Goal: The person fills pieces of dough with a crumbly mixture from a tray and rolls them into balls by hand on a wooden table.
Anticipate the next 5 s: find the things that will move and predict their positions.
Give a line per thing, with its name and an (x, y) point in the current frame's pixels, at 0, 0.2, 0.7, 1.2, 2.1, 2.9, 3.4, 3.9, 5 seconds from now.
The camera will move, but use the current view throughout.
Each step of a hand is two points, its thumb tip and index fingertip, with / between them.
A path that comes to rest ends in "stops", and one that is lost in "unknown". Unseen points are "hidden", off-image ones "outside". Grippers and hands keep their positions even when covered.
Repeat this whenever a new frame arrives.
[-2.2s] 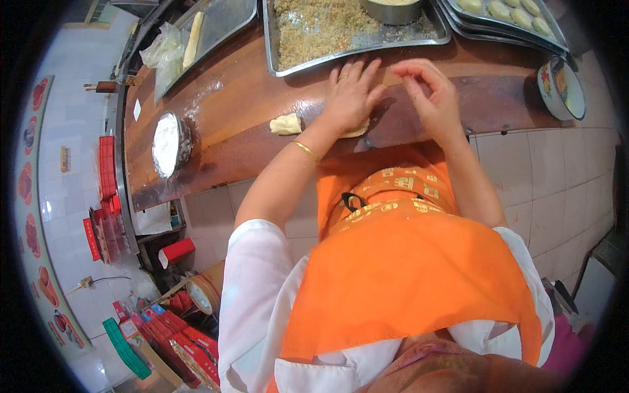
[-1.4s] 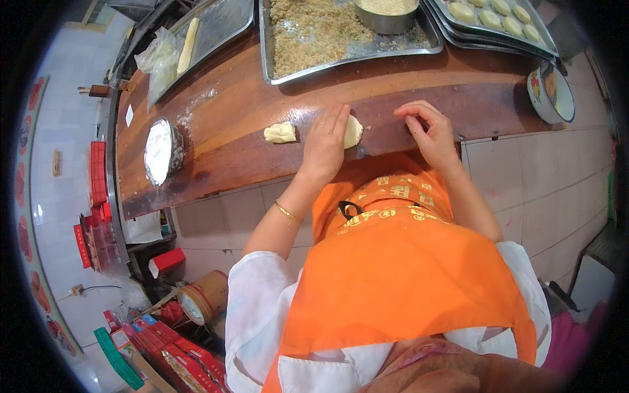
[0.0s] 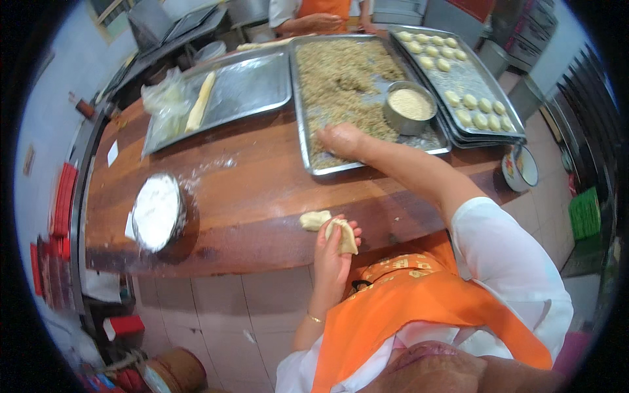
pale dough piece: (342, 236) (345, 238) (353, 235) (358, 238) (356, 230) (361, 182) (359, 144) (354, 143) (378, 178)
clump of crumbly filling: hidden hidden hidden hidden (374, 111) (369, 125) (365, 135) hidden (379, 178)
left hand: (337, 225)/(340, 216) (338, 227)/(342, 219) (346, 226)/(351, 218) (353, 228)/(356, 218) (352, 219)/(355, 210) (356, 169)/(358, 162) (346, 135)/(354, 131) (354, 130)/(358, 127) (348, 149)/(365, 156)
right hand: (326, 143)/(329, 138) (337, 126)/(340, 125) (345, 112)/(355, 129) (354, 116)/(360, 134) (379, 99)/(368, 102) (372, 117)/(357, 108) (365, 130)/(358, 121) (369, 147)/(367, 131) (386, 173)/(382, 145)

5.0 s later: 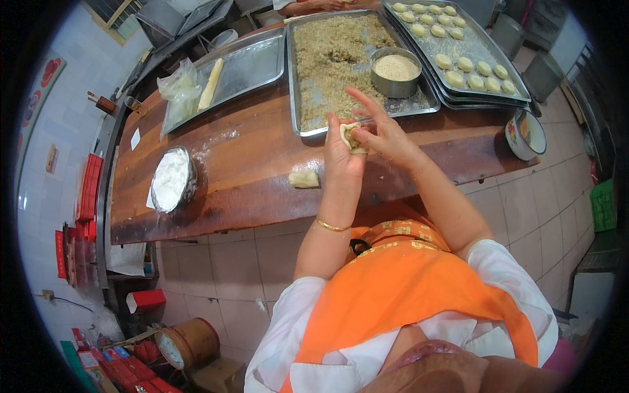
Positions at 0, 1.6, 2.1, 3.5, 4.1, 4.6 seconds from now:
pale dough piece: (352, 138) (349, 147) (360, 150) (382, 150) (382, 155) (380, 158)
clump of crumbly filling: (353, 138) hidden (362, 149) hidden hidden hidden
left hand: (325, 114)/(342, 119) (333, 133)/(347, 132) (333, 137)/(359, 125) (358, 148)/(383, 141) (367, 145)/(388, 141) (368, 153)/(382, 147)
right hand: (354, 130)/(348, 104) (353, 148)/(337, 122) (345, 165)/(341, 132) (372, 138)/(351, 137) (387, 139)/(359, 143) (386, 134)/(355, 143)

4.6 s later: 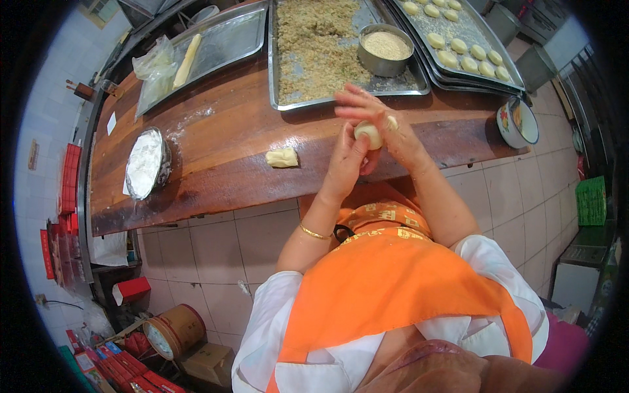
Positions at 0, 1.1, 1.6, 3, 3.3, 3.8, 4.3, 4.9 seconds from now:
pale dough piece: (369, 136) (361, 133) (356, 133) hidden (342, 153) (340, 156) (338, 160) (337, 150)
tiny dough scrap: (391, 123) (383, 119) (374, 122) hidden hidden (383, 128) stops
left hand: (356, 130)/(370, 124) (349, 121)/(363, 119) (345, 124)/(361, 118) (350, 160)/(347, 141) (350, 158)/(346, 136) (352, 122)/(343, 106) (354, 130)/(351, 109) (348, 154)/(337, 122)
right hand: (377, 110)/(341, 119) (370, 118)/(376, 117) (370, 126)/(373, 121) (354, 156)/(349, 148) (373, 136)/(367, 125) (405, 131)/(403, 119) (407, 132)/(404, 124) (426, 142)/(423, 135)

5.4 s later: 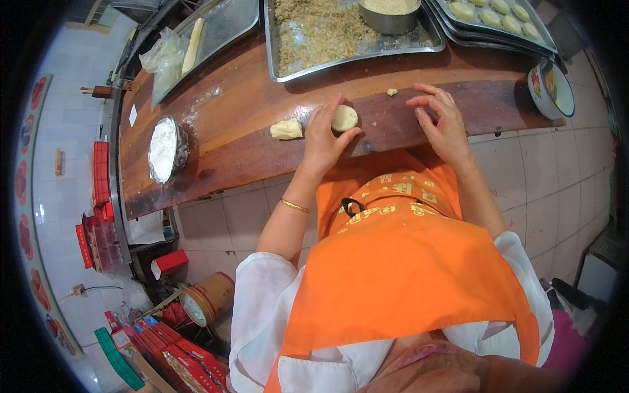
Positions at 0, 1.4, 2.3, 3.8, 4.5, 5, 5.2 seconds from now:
pale dough piece: (344, 119) (343, 118) outside outside stops
pale dough piece: (287, 130) (287, 130) (287, 130) (315, 129) (335, 132) (331, 130) (344, 134)
left hand: (359, 133)/(341, 98) (353, 126)/(344, 97) (322, 99)/(343, 89) (319, 137)/(311, 122) (328, 133)/(326, 123) (312, 130)/(317, 115) (358, 98)/(355, 77)
right hand: (420, 111)/(416, 104) (430, 114)/(425, 108) (439, 7)/outside (382, 92)/(378, 85) (393, 101)/(388, 91) (339, 117)/(330, 106) (367, 82)/(356, 71)

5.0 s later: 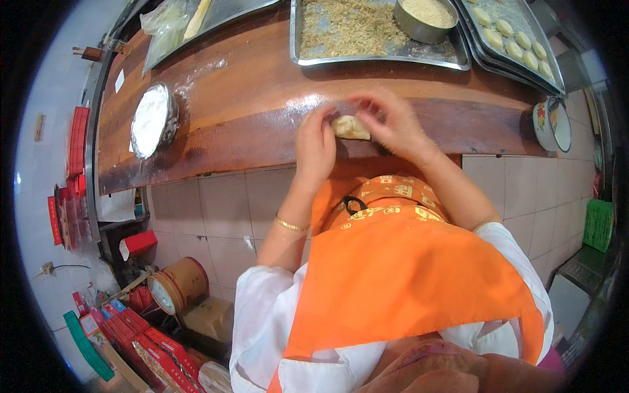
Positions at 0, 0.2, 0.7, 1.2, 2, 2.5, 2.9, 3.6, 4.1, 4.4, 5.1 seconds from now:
pale dough piece: (350, 128) (361, 134) (352, 132) (353, 131) (332, 112) (334, 118) (336, 123) (349, 128) (348, 127) (340, 99) (344, 38)
clump of crumbly filling: hidden hidden hidden hidden hidden hidden hidden hidden (383, 7) (385, 11) (367, 21)
left hand: (326, 124)/(333, 109) (380, 99)/(379, 77) (383, 96)/(382, 67) (386, 102)/(386, 75) (327, 106)/(337, 89) (332, 110)/(343, 97) (331, 114)/(341, 102) (341, 116)/(351, 106) (342, 115)/(352, 104) (331, 89)/(343, 76) (339, 26)/(344, 23)
right hand: (360, 115)/(353, 102) (399, 86)/(391, 73) (442, 99)/(435, 89) (448, 120)/(443, 111) (347, 38)/(346, 19) (338, 21)/(345, 23) (335, 5)/(343, 18) outside/(358, 16) outside outside/(376, 9) (356, 37)/(346, 16)

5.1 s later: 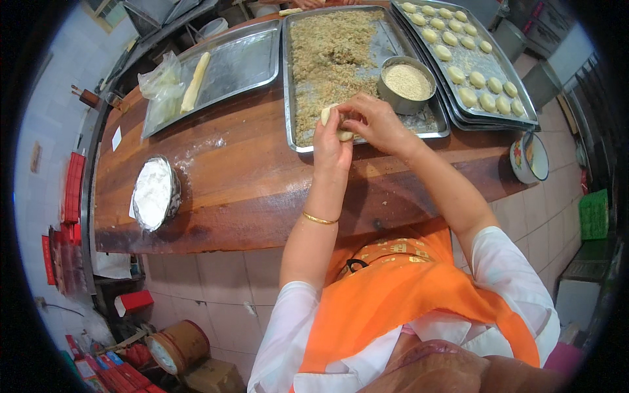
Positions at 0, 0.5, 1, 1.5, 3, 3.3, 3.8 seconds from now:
pale dough piece: (336, 122) (347, 122) (355, 145) (366, 146) (354, 138) (345, 152) (374, 155)
clump of crumbly filling: (357, 105) (345, 119) (357, 145) (366, 146) (358, 139) (346, 154) hidden
left hand: (331, 109)/(335, 104) (324, 105)/(340, 91) (333, 121)/(349, 119) (344, 133)/(358, 123) (332, 128)/(346, 118) (324, 139)/(337, 127) (352, 151)/(370, 138)
right hand: (347, 121)/(338, 101) (352, 122)/(348, 106) (361, 144)/(354, 108) (375, 119)/(361, 102) (356, 144)/(340, 118) (356, 179)/(335, 127) (362, 164)/(354, 120)

